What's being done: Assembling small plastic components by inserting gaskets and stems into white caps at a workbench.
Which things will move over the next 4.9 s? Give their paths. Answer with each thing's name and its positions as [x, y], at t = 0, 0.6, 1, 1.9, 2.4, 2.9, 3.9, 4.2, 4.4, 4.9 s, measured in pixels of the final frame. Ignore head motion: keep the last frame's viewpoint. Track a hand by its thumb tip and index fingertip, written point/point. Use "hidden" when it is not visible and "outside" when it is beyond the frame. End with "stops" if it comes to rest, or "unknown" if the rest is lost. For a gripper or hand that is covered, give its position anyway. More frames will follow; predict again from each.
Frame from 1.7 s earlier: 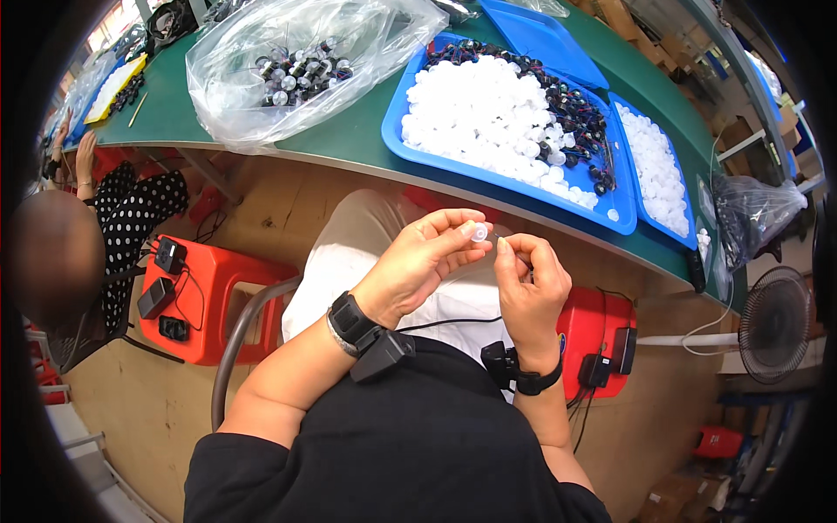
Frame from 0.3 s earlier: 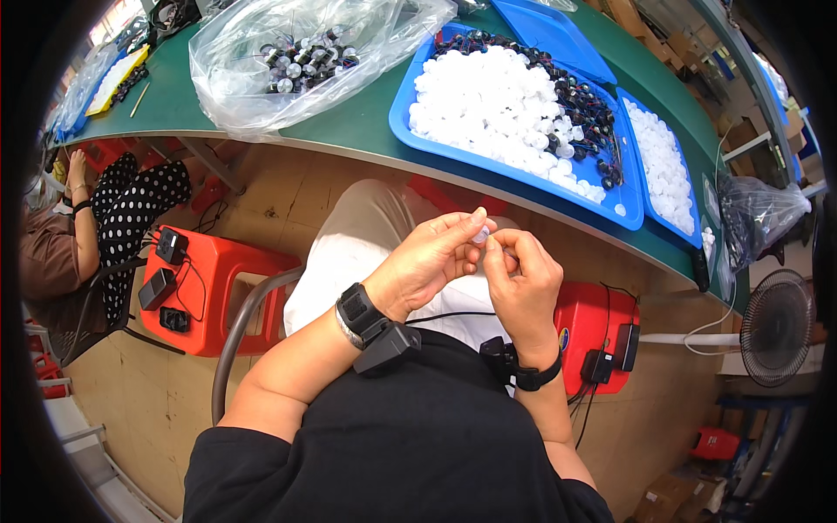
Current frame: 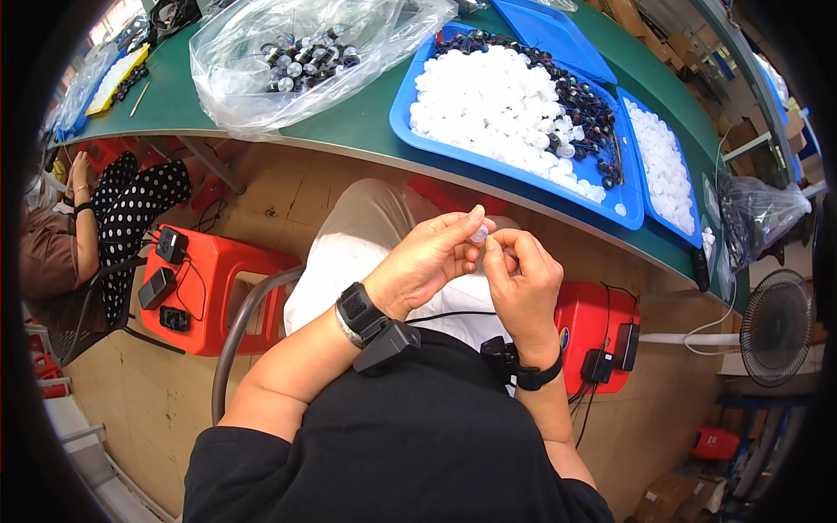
left hand: [472, 208]/[491, 228] [474, 214]/[485, 224] [469, 211]/[480, 220] [477, 225]/[491, 227] [476, 223]/[488, 228] [477, 224]/[484, 227] [466, 211]/[479, 227] [471, 217]/[481, 230] [476, 225]/[480, 230] [469, 218]/[479, 229]

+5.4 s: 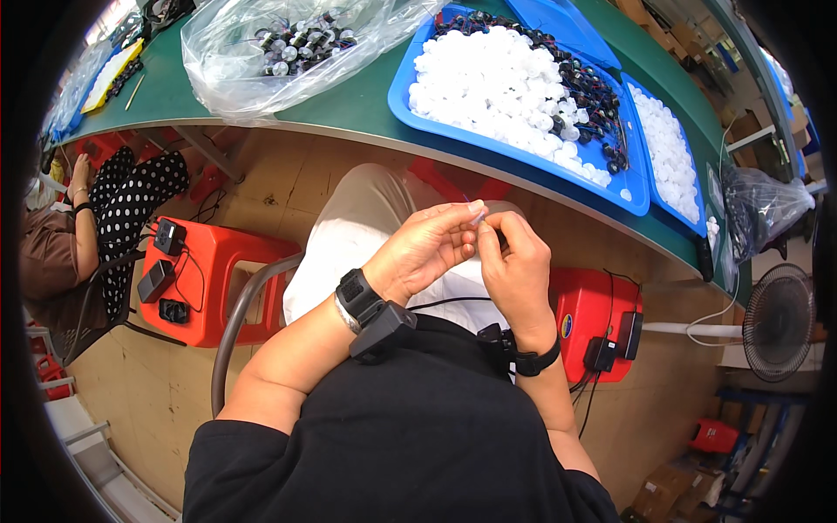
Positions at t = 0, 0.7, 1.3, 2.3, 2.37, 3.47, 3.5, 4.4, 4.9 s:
white plastic cap: [480, 216] [479, 216] [475, 217] [476, 219] [475, 217] [482, 228] [482, 228] [495, 220] [498, 216]
left hand: [472, 201]/[484, 212] [471, 199]/[481, 213] [466, 199]/[479, 214] [480, 217]/[485, 208] [481, 220]/[484, 208] [486, 236]/[484, 208] [487, 235]/[484, 208] [483, 212]/[491, 221] [494, 228]/[493, 211]
right hand: [487, 228]/[489, 230] [484, 226]/[482, 228] [485, 224]/[491, 225] [485, 223]/[485, 217] [485, 224]/[486, 215] [493, 219]/[493, 221] [496, 218]/[494, 219] [503, 213]/[503, 214] [507, 207]/[501, 209]

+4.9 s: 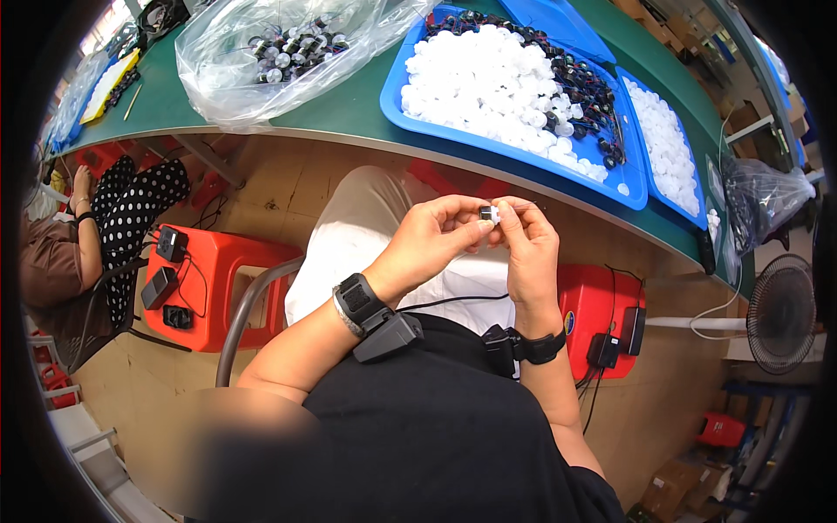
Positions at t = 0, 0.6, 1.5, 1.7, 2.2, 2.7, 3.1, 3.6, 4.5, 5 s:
white plastic cap: [494, 214] [494, 215] [495, 215] [494, 216] [492, 217] [487, 210] [487, 214] [402, 48] hidden hidden
black component with thin wires: [485, 213] [485, 214] [485, 215] [483, 216] [481, 217] [481, 214] [481, 218] [401, 59] hidden hidden
left hand: [490, 226]/[489, 210] [488, 227]/[490, 208] [488, 226]/[488, 212] [485, 227]/[487, 214] [486, 228]/[487, 217] [472, 208]/[484, 216] [470, 199]/[493, 215] [390, 58]/[421, 62] [399, 34]/[402, 24] [491, 83]/[492, 71]
right hand: [503, 205]/[498, 207] [506, 205]/[499, 206] [501, 211]/[496, 210] [500, 211]/[494, 211] [498, 213]/[493, 213] [501, 209]/[491, 206] [470, 223]/[483, 203] [576, 158]/[583, 141] [615, 127]/[616, 116] [618, 141]/[614, 129]

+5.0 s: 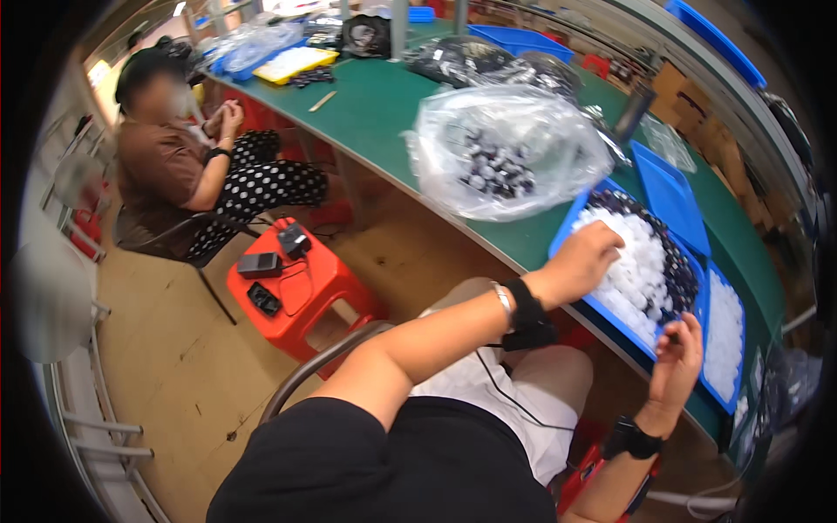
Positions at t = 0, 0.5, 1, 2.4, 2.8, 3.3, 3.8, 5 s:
left hand: [615, 259]/[618, 249] [580, 339]/[589, 340] [577, 339]/[588, 339] [573, 343]/[583, 339] [570, 345]/[580, 341] stops
right hand: [683, 323]/[683, 313] [602, 353]/[599, 350] [594, 360]/[598, 360] [587, 361]/[587, 361] [582, 361]/[584, 362] [585, 362]/[585, 362] [583, 362]/[583, 364] [580, 356]/[583, 356]

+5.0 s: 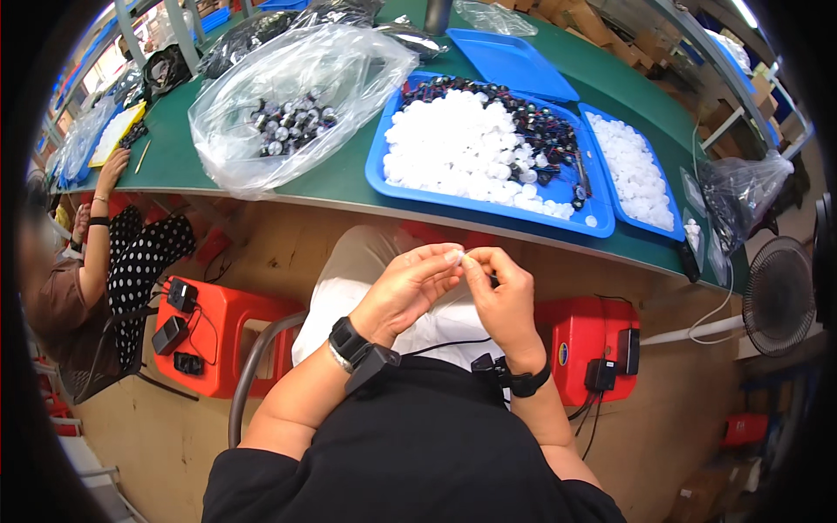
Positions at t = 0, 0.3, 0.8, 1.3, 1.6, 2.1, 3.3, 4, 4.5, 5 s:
white plastic cap: [458, 258] [456, 262] [459, 254] [457, 259] [459, 260] [454, 260] [456, 255] [475, 269] [571, 238] [604, 257]
black component with thin wires: [493, 280] [486, 283] hidden hidden hidden hidden hidden hidden [563, 249] [597, 268]
left hand: [449, 252]/[458, 250] [447, 258]/[455, 253] [450, 252]/[458, 246] [443, 251]/[457, 254] [446, 249]/[458, 256] [446, 254]/[453, 251] [461, 262]/[456, 238] [483, 275]/[478, 241] [501, 186]/[512, 183] [579, 16]/[596, 25]
right hand: [468, 261]/[473, 259] [467, 267]/[474, 264] [471, 266]/[474, 266] [474, 265]/[477, 264] [473, 262]/[476, 262] [465, 263]/[467, 261] [470, 264]/[463, 252] [482, 261]/[482, 262] [588, 227]/[580, 231] [477, 279]/[470, 286]

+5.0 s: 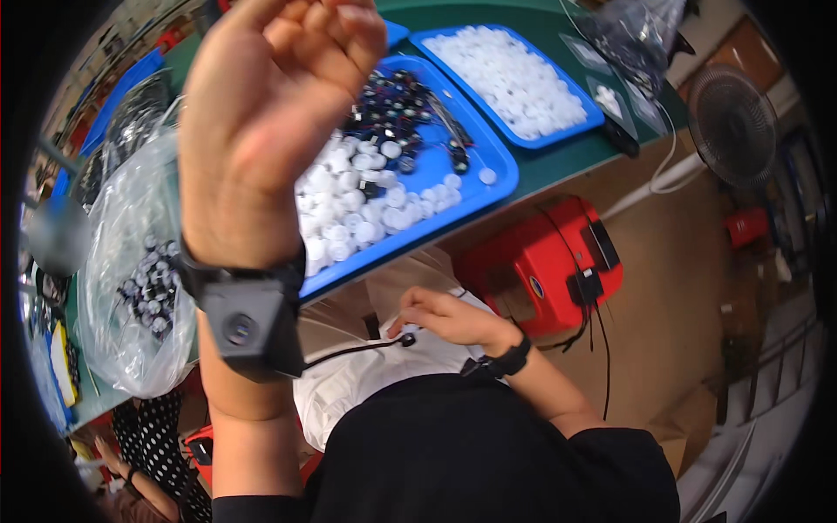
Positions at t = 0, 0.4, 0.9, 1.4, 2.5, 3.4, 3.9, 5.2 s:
white plastic cap: [528, 230] [572, 232] [682, 109] [522, 81] [431, 65] [434, 125] [444, 222] [407, 282]
black component with thin wires: [526, 248] [570, 249] [674, 142] [517, 92] [427, 76] [438, 138] [453, 232] [411, 297]
clear plastic bag of assembled parts: [135, 268] [135, 268] [135, 268] [135, 268] [135, 268] [135, 268] [135, 268] [151, 236]
right hand: [410, 307]/[408, 313] [576, 212]/[565, 214] [693, 55]/[660, 54] [520, 54]/[521, 63] [428, 43]/[425, 56] [426, 100]/[429, 112] [424, 199]/[434, 201] [385, 250]/[395, 251]

